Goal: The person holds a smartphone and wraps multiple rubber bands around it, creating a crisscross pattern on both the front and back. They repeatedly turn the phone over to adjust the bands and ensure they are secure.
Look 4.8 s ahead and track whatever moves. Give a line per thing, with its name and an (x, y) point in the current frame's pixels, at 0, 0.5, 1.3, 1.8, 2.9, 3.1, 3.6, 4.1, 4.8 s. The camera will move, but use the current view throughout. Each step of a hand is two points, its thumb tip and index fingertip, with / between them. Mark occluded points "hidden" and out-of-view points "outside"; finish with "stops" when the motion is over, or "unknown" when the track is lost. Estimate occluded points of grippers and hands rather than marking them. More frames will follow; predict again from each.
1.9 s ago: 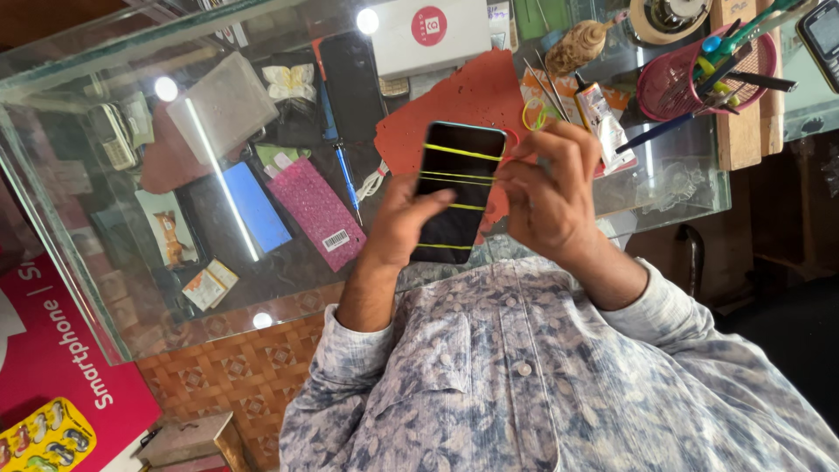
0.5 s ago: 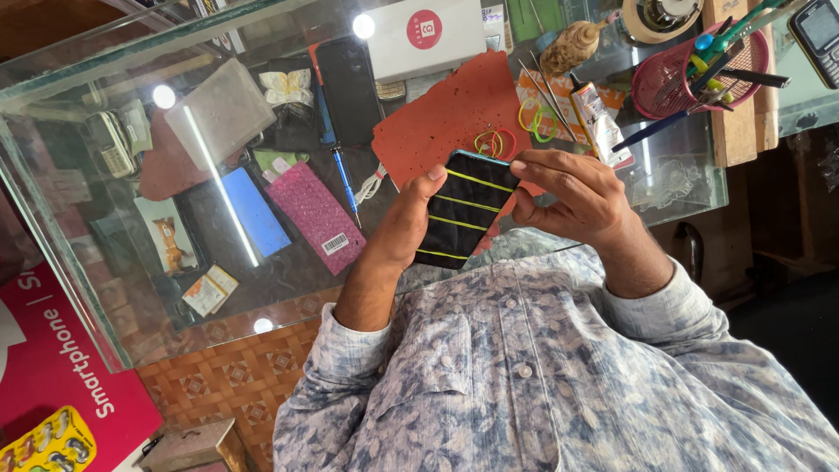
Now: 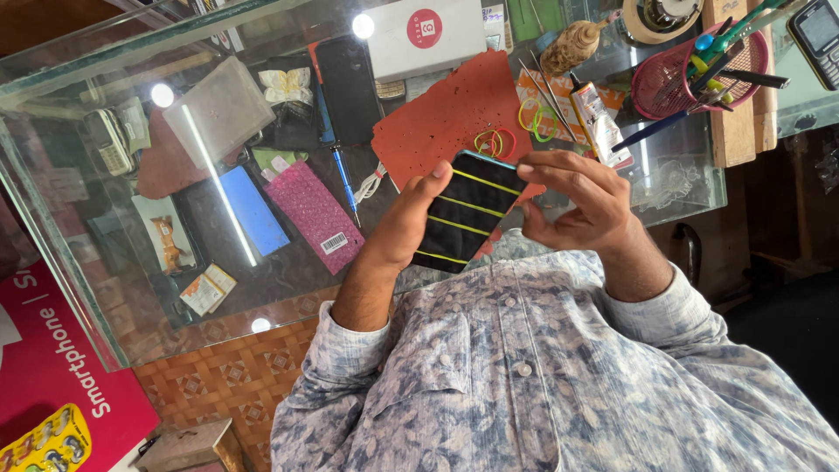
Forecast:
blue smartphone with black screen: (467, 211) (465, 209) (486, 204) (485, 203) (461, 185) (459, 187) (456, 186) (405, 181) (421, 189)
yellow rubber band: (530, 114) (530, 114) (530, 114) (530, 114) (530, 114) (530, 114) (530, 114) (530, 114) (507, 112)
left hand: (435, 164)/(492, 194) (432, 186)/(490, 198) (482, 233)/(485, 202) (475, 218)/(469, 201) (381, 165)/(418, 145) (377, 166)/(414, 146) (366, 165)/(406, 145) (360, 152)/(359, 138) (435, 175)/(424, 147)
right hand: (523, 198)/(528, 164) (513, 211)/(523, 160) (524, 192)/(531, 175) (523, 191)/(534, 171) (467, 218)/(511, 141) (462, 228)/(512, 138) (479, 225)/(507, 141) (499, 186)/(506, 144) (518, 127)/(521, 126)

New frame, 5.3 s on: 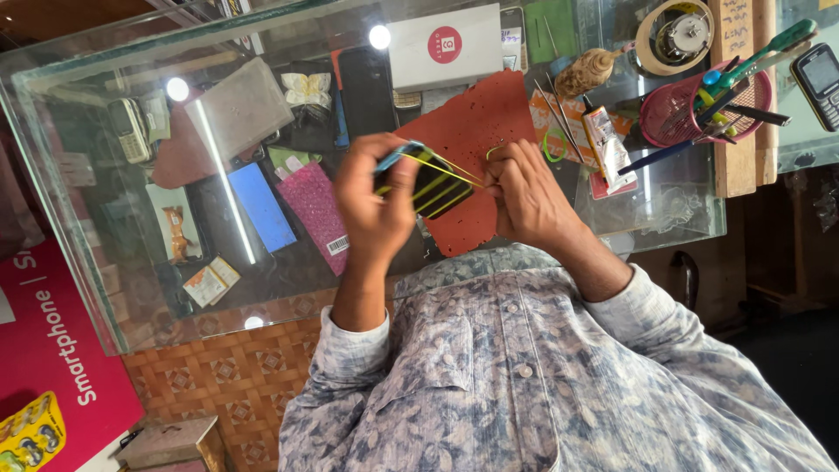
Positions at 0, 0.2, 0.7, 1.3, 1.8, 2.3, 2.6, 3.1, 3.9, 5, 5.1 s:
blue smartphone with black screen: (423, 180) (393, 172) (428, 169) (462, 188) (460, 183) (474, 176) (475, 179) (466, 179) (423, 158) (457, 170) (456, 169)
yellow rubber band: (448, 168) (415, 164) (431, 158) hidden hidden hidden hidden hidden (417, 178) hidden hidden
red rubber band: (513, 149) (513, 149) (513, 149) (513, 149) (513, 149) (512, 141) (511, 137) (493, 174) (424, 162) hidden hidden
green rubber band: (552, 146) (552, 146) (552, 146) (552, 146) (552, 146) (552, 146) (552, 146) (552, 146) (552, 146) (497, 177) (500, 172)
left hand: (406, 156)/(397, 145) (330, 139)/(332, 130) (362, 141)/(355, 130) (442, 191)/(435, 153) (471, 180)/(467, 163) (478, 177)/(479, 155) (484, 179)/(471, 136) (475, 174)/(468, 163) (362, 130)/(359, 115) (496, 193)/(491, 159) (494, 188)/(489, 167)
right hand: (501, 186)/(495, 180) (515, 190)/(512, 185) (497, 188)/(491, 167) (493, 186)/(478, 173) (550, 144)/(552, 136) (530, 138)/(541, 134) (535, 151)/(528, 148) (503, 187)/(505, 183) (485, 206)/(490, 203) (520, 166)/(523, 172) (519, 164)/(521, 171)

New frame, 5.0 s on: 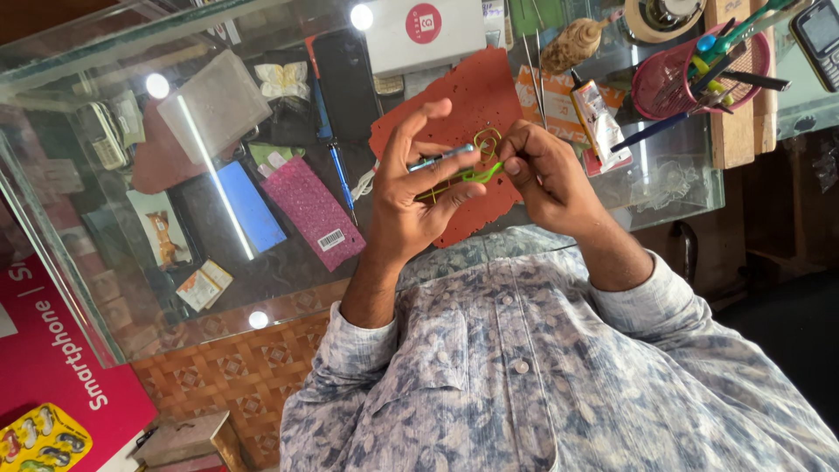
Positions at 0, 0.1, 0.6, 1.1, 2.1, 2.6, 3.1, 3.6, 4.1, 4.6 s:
blue smartphone with black screen: (439, 169) (439, 168) (429, 168) (440, 173) (473, 202) (415, 179) (423, 171) (436, 162) (430, 164) (406, 177)
yellow rubber band: hidden hidden hidden hidden hidden (410, 196) (419, 187) (427, 181) (419, 184) (391, 193)
red rubber band: hidden hidden hidden hidden hidden (415, 182) (429, 171) (436, 162) (429, 162) (408, 176)
green rubber band: (482, 173) (485, 168) (456, 167) (456, 174) (493, 208) (448, 162) (428, 157) (442, 145) (439, 145) (422, 164)
left hand: (482, 190)/(475, 156) (479, 185)/(473, 163) (450, 165)/(445, 156) (454, 170)/(451, 157) (482, 214)/(479, 169) (339, 149)/(336, 136) (348, 151)/(352, 126) (348, 174)/(348, 133) (360, 173)/(347, 142) (305, 155)/(350, 120)
right hand: (506, 158)/(510, 164) (505, 157)/(508, 163) (546, 134)/(552, 126) (483, 186)/(492, 170) (466, 263)/(483, 154) (495, 187)/(521, 183) (503, 171)/(509, 166) (513, 172)/(507, 150) (510, 189)/(505, 170) (463, 244)/(471, 175)

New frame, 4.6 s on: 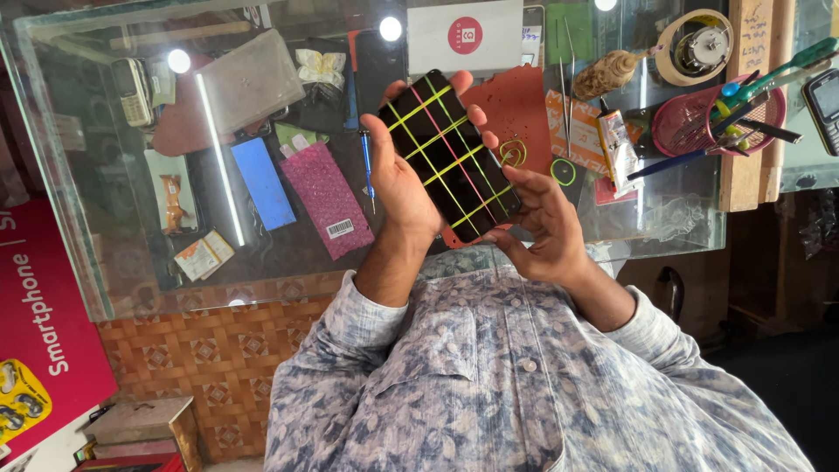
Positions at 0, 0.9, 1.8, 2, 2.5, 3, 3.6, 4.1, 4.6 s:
blue smartphone with black screen: (450, 156) (465, 166) (468, 169) (466, 172) (474, 182) (521, 189) (532, 213) (527, 210) (491, 171)
yellow rubber band: (433, 169) (445, 172) (447, 173) (445, 176) (453, 188) hidden hidden hidden hidden
red rubber band: (452, 155) (470, 163) (469, 169) (468, 169) (477, 177) hidden hidden hidden (491, 174)
green rubber band: (468, 146) (486, 159) (490, 164) (492, 167) (499, 174) hidden hidden hidden hidden
left hand: (360, 117)/(411, 89) (393, 106)/(456, 82) (397, 109)/(461, 86) (395, 108)/(473, 90) (410, 143)/(502, 98) (483, 205)/(542, 164) (504, 220)/(525, 217) (502, 212)/(525, 223) (349, 133)/(437, 107)
right hand: (488, 233)/(508, 166) (495, 251)/(526, 192) (499, 254)/(528, 207) (504, 249)/(530, 215) (505, 259)/(536, 206) (518, 222)/(508, 192) (524, 214)/(528, 198) (531, 203)/(522, 187) (561, 166)/(556, 158)

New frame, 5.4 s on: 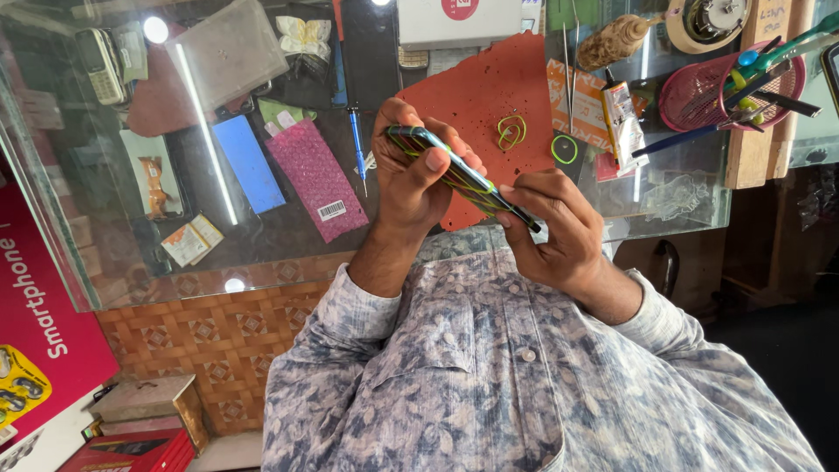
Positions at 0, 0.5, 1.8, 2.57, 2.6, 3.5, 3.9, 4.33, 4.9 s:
blue smartphone with black screen: (461, 177) (451, 164) (458, 122) (436, 150) (432, 151) (479, 166) (477, 160) (479, 162) (500, 157)
red rubber band: hidden hidden hidden hidden hidden (478, 179) (480, 183) (486, 174) (495, 163)
bunch of yellow rubber bands: (510, 131) (510, 131) hidden (562, 115) (564, 117) hidden hidden hidden hidden
left hand: (440, 154)/(416, 126) (459, 158)/(428, 127) (482, 115)/(456, 96) (403, 101)/(397, 73) (399, 99)/(400, 71) (478, 127)/(476, 100) (503, 137)/(496, 102) (501, 136)/(491, 117) (485, 130)/(492, 114)
right hand: (501, 209)/(509, 188) (509, 196)/(513, 181) (511, 139)/(517, 135) (566, 114)/(569, 115) (574, 113)/(578, 113) (500, 201)/(508, 189) (506, 196)/(525, 180) (508, 195)/(528, 180) (555, 166)/(548, 183)

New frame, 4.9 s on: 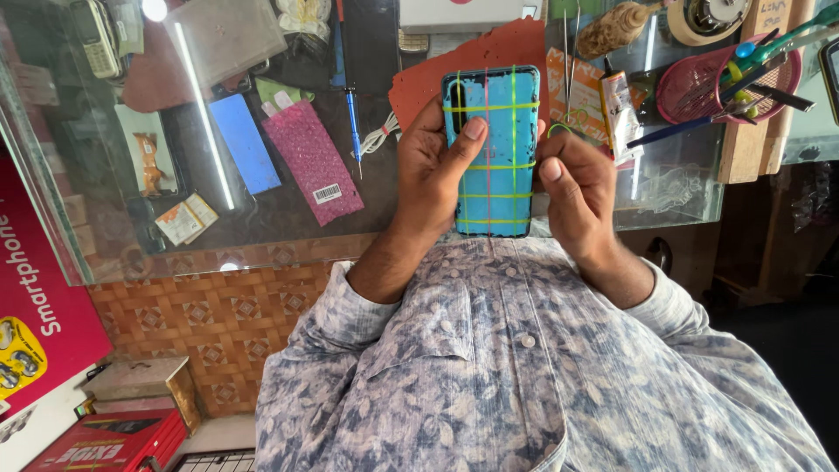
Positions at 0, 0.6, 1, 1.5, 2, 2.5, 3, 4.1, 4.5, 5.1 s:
blue smartphone with black screen: (493, 151) (502, 159) (492, 149) (478, 146) (472, 143) (464, 141) (475, 118) (499, 114) (490, 117) (479, 114)
yellow rubber band: hidden hidden hidden hidden hidden hidden hidden (482, 120) (469, 118) (461, 119)
red rubber band: (488, 157) (498, 167) (485, 154) hidden hidden hidden (479, 107) (504, 110) (491, 97) (481, 99)
green rubber band: hidden hidden hidden hidden hidden hidden hidden (528, 104) (514, 112) (505, 107)
left hand: (478, 123)/(486, 107) (490, 134)/(500, 107) (469, 122)/(488, 97) (500, 144)/(496, 121) (474, 127)/(480, 122) (471, 127)/(478, 119) (428, 129)/(461, 36) (421, 117)/(459, 65) (438, 116)/(480, 108) (429, 120)/(471, 120)
right hand: (549, 162)/(542, 178) (543, 148)/(553, 168) (552, 169)/(539, 171) (520, 175)/(533, 169) (519, 185)/(526, 157) (526, 176)/(530, 168) (537, 146)/(501, 150) (540, 148)/(554, 97) (534, 150)/(546, 109) (514, 174)/(506, 135)

